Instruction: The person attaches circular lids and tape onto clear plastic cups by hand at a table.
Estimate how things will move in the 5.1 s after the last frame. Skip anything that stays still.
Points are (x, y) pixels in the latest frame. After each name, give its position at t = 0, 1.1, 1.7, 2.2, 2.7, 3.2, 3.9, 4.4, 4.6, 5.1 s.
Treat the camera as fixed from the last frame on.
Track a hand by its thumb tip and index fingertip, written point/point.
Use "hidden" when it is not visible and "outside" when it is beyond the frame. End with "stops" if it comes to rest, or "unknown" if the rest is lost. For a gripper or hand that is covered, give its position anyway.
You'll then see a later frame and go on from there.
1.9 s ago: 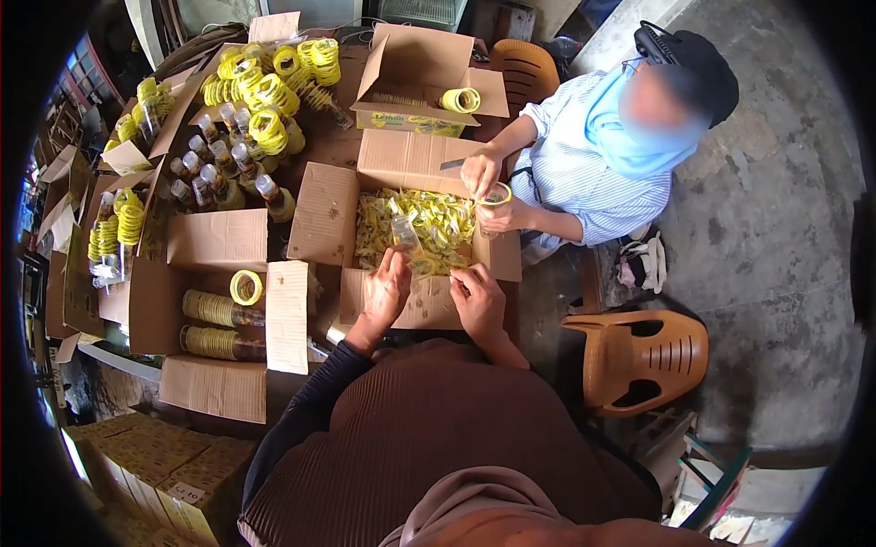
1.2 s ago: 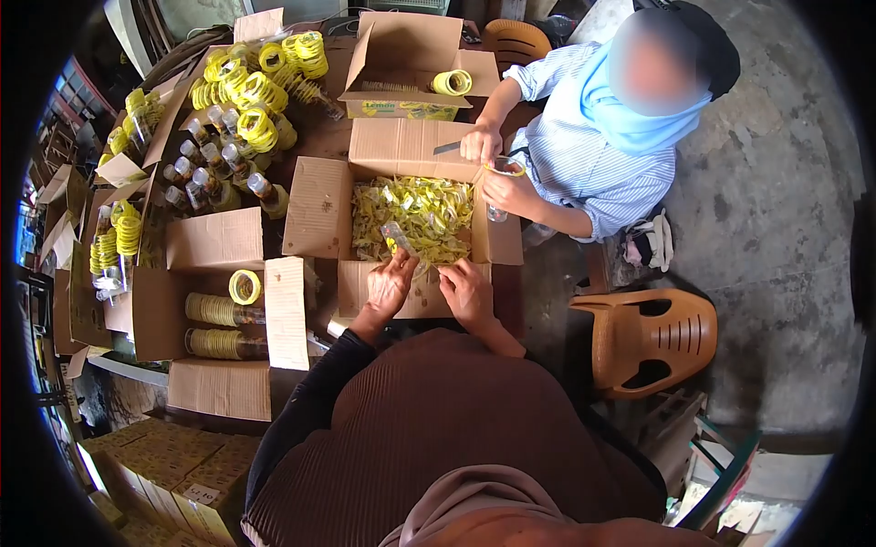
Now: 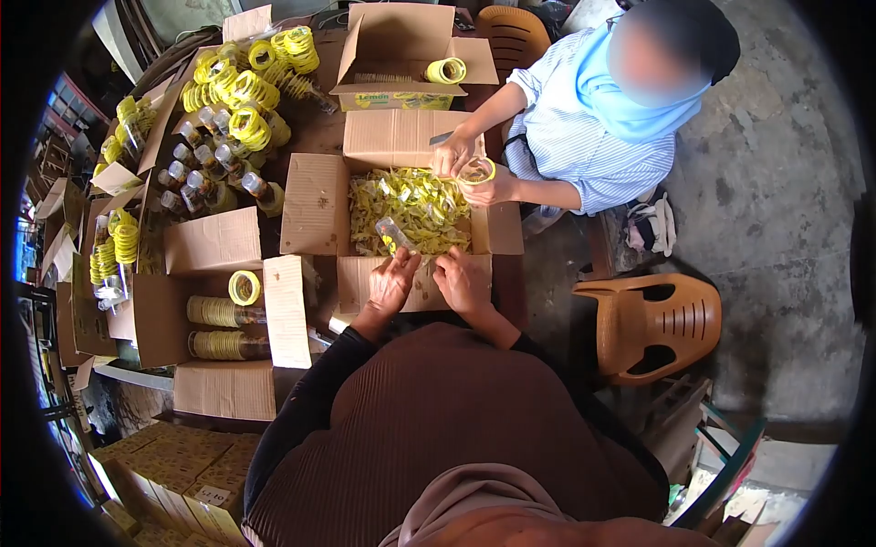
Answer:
clear plastic cup with yellow rim: (394, 238) (395, 242) (392, 246) (394, 252) (412, 248) (419, 256) (401, 250) stops
left hand: (409, 263)/(418, 254) (401, 271)/(406, 263) (395, 269)/(398, 261) (381, 247)/(375, 246) (399, 246)/(399, 235) (422, 264)/(411, 246) (423, 257)/(391, 229) (419, 254)/(388, 233) (416, 253)/(389, 235) (410, 259)/(388, 237)
right hand: (438, 267)/(440, 263) (435, 270)/(440, 266) (428, 270)/(431, 264) (440, 258)/(443, 252) (437, 249)/(438, 246) (442, 249)/(441, 243) (447, 259)/(450, 254) (438, 263)/(441, 259) (435, 261)/(438, 256) (431, 261)/(434, 257)

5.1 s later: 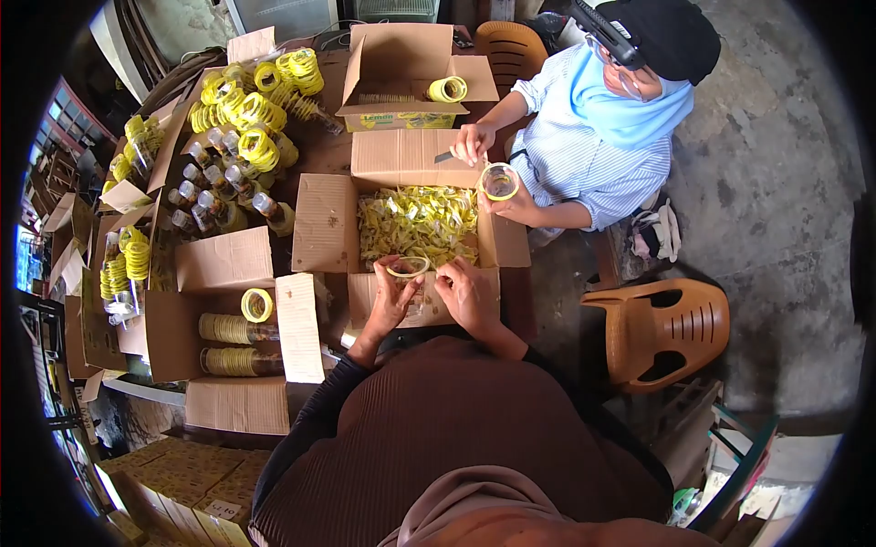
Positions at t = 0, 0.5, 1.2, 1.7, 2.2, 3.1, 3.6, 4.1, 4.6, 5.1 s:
clear plastic cup with yellow rim: (408, 271) (420, 272) (378, 262) (216, 304) (249, 310) hidden hidden hidden hidden hidden
small flat knife blade: hidden hidden (440, 265) (436, 276) (443, 284) (448, 293) (442, 285) stops
stack of yellow-rimmed clear cups: (274, 213) (274, 213) (274, 213) (274, 213) (274, 213) (274, 213) (270, 205) (227, 198) (365, 208) (420, 237)
left hand: (419, 275)/(397, 254) (430, 281)/(406, 251) (390, 278)/(365, 244) (227, 296)/(194, 293) (264, 303)/(223, 295) (270, 207)/(242, 192) (266, 196)/(250, 191) (201, 218)/(194, 217) (316, 224)/(319, 218) (376, 244)/(370, 229)
right hand: (440, 276)/(443, 272) (438, 275)/(442, 271) (448, 272)/(452, 268) (444, 282)/(447, 276) (448, 288)/(451, 283) (449, 292)/(451, 288) (452, 289)/(454, 285) (444, 289)/(444, 283) (441, 264)/(447, 244) (430, 257)/(445, 201)

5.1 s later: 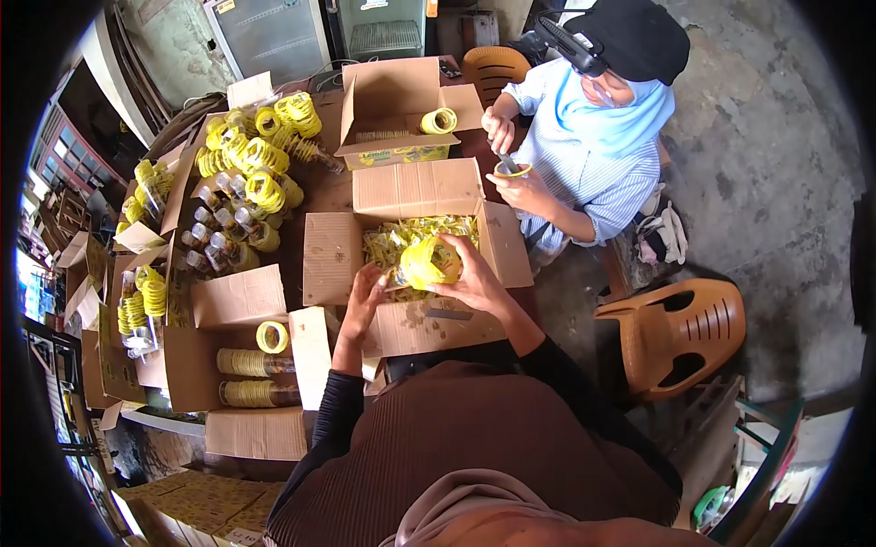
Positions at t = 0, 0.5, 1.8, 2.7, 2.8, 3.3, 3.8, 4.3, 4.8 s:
stack of yellow-rimmed clear cups: (422, 265) (415, 270) (394, 272) (376, 270) (369, 266) (366, 266) (362, 240) stops
clear plastic cup with yellow lid remnant: hidden hidden hidden (428, 253) (438, 244) (461, 268) (432, 281) (427, 291) (427, 292)
left hand: (381, 276)/(375, 261) (419, 288)/(406, 247) (399, 286)/(390, 263) (383, 281)/(372, 265) (379, 280)/(362, 264) (385, 280)/(356, 254) (435, 308)/(422, 249) (432, 313)/(415, 274) (429, 307)/(411, 282)
right hand: (430, 283)/(440, 229) (412, 296)/(425, 244) (396, 290)/(410, 251) (434, 260)/(454, 237) (450, 247)/(470, 225) (470, 268)/(487, 251) (426, 303)/(437, 252) (432, 275)/(444, 269) (432, 271)/(440, 270)

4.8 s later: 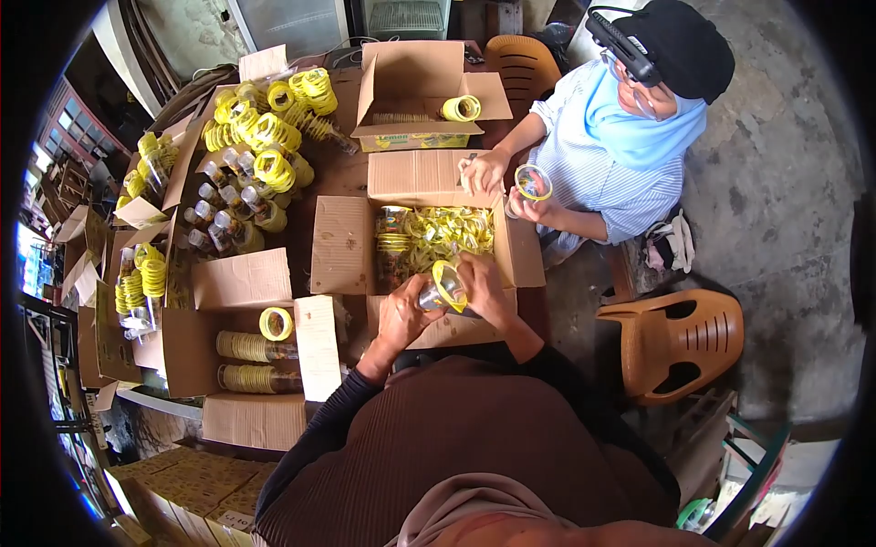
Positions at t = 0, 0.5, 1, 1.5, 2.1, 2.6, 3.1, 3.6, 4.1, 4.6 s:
clear plastic cup with yellow lid remnant: (443, 290) (440, 299) (432, 295) (425, 284) (429, 288) (415, 291) (412, 271) (420, 268) (427, 268) (430, 269)
left hand: (445, 305)/(428, 278) (432, 336)/(442, 293) (438, 311)/(428, 281) (431, 305)/(410, 261) (436, 307)/(427, 272) (429, 295)/(405, 270) (426, 283)/(399, 247) (434, 286)/(412, 248) (434, 278)/(415, 254) (437, 283)/(419, 250)
right hand: (451, 269)/(459, 268) (439, 275)/(449, 269) (456, 238)/(456, 239) (448, 257)/(454, 252) (430, 276)/(437, 267) (473, 225)/(476, 229) (442, 252)/(450, 247) (421, 251)/(431, 241) (424, 252)/(437, 248) (434, 250)/(444, 250)

